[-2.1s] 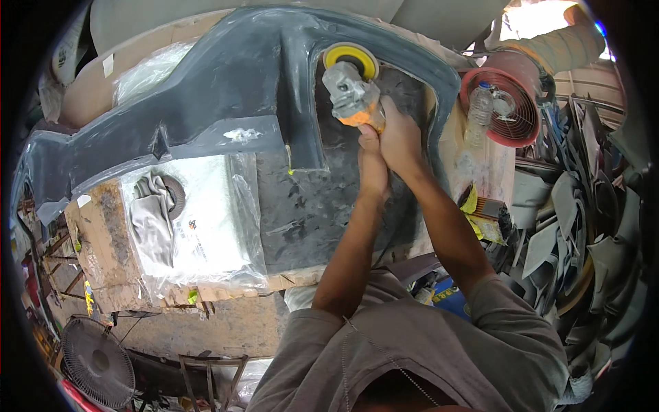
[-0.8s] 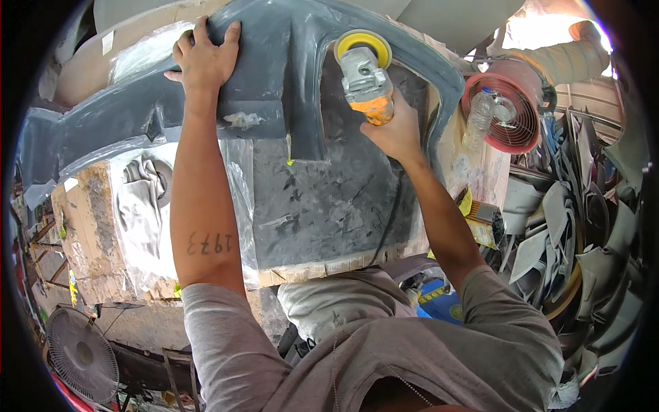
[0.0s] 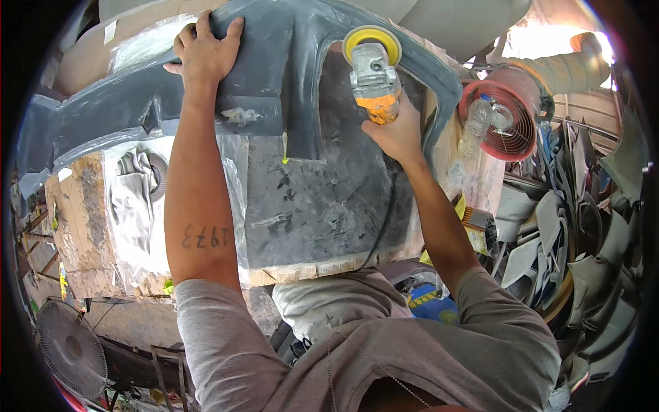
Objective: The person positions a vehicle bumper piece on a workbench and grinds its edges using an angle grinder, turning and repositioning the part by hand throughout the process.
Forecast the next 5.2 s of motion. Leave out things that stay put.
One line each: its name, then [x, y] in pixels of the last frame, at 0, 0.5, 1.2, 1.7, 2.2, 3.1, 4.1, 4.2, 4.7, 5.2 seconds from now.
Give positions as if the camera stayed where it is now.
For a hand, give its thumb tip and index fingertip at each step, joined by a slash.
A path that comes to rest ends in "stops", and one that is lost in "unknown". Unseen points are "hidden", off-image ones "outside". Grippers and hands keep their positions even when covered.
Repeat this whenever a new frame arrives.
orange angle grinder with yellow disc: [376, 87] [368, 85] [378, 87] [377, 94] [366, 91] [381, 107] [390, 178] [396, 190] [398, 125] [409, 132]
right hand: [365, 120]/[381, 88] [362, 117]/[376, 87] [365, 118]/[382, 90] [372, 126]/[386, 98] [364, 122]/[382, 91] [382, 139]/[396, 112] [388, 214]/[391, 184] [391, 227]/[393, 198] [395, 160]/[414, 139] [399, 161]/[416, 143]

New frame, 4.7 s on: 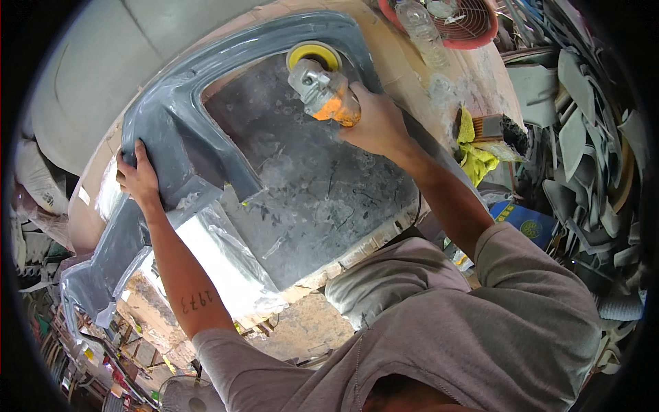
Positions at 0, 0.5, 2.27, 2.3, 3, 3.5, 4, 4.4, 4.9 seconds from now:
orange angle grinder with yellow disc: [325, 96] [340, 93] [262, 139] [261, 138] [262, 130] [271, 131] [269, 141] [265, 139] [282, 136]
right hand: [346, 129]/[353, 95] [350, 129]/[356, 98] [278, 166]/[262, 160] [276, 164]/[261, 158] [275, 159]/[264, 155] [286, 160]/[273, 154] [287, 168]/[271, 160] [280, 167]/[268, 163] [300, 159]/[287, 156]

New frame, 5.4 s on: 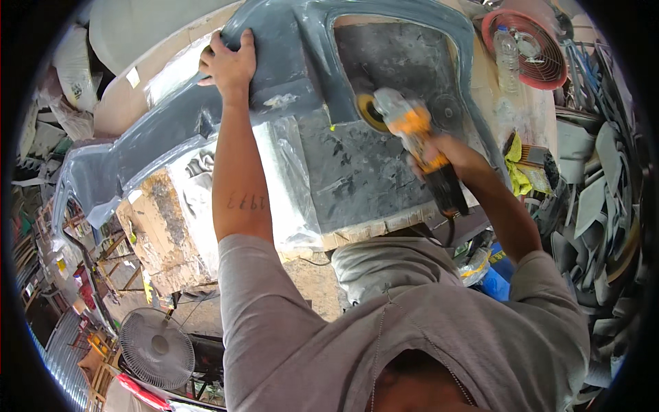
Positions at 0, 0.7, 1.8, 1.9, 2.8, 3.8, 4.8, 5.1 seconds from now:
orange angle grinder with yellow disc: [409, 126] [497, 199] [497, 199] [497, 199] [424, 140] [394, 147] [399, 142] [399, 141]
right hand: [427, 153]/[411, 148] [488, 226]/[474, 206] [480, 286]/[469, 268] [466, 284]/[456, 265] [429, 182]/[433, 150] [408, 179]/[413, 155] [411, 177]/[412, 147] [411, 176]/[410, 144]

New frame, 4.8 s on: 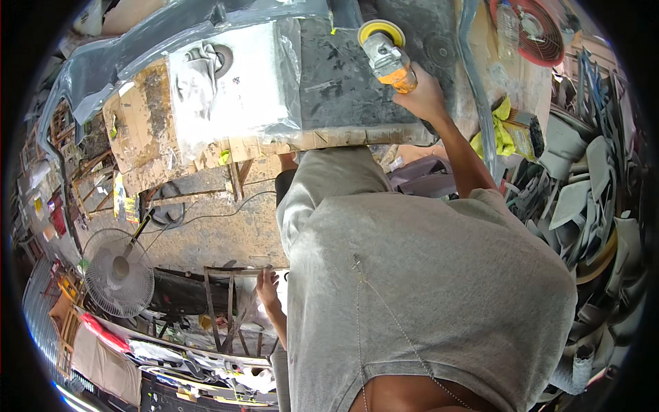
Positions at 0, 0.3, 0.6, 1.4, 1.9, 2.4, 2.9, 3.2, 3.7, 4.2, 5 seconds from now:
orange angle grinder with yellow disc: [391, 65] [391, 64] [410, 68] [394, 79] [370, 82] [363, 83] [386, 81] [391, 68] [397, 73] [405, 71] [376, 64]
left hand: [264, 269]/[268, 268] [270, 271]/[272, 269] [271, 273]/[274, 271] [397, 151]/[377, 128] [394, 145]/[389, 130] [381, 148]/[376, 135] [384, 120]/[389, 107] [413, 78]/[410, 77] [417, 85]/[412, 80] [426, 85]/[419, 78] [400, 71]/[396, 65]
right hand: [398, 94]/[403, 69] [398, 93]/[402, 67] [408, 95]/[414, 73] [385, 111]/[383, 94] [362, 112]/[363, 100] [351, 113]/[352, 101] [381, 110]/[393, 87] [394, 94]/[408, 80] [402, 95]/[413, 86] [406, 92]/[418, 82] [390, 84]/[399, 72]

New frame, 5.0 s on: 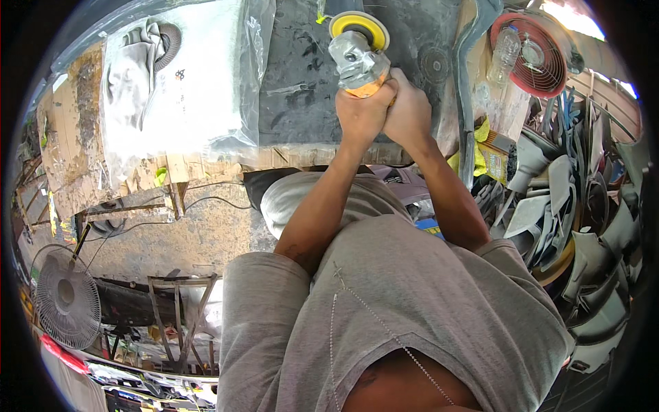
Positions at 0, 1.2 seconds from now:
orange angle grinder with yellow disc: [360, 68] [375, 63]

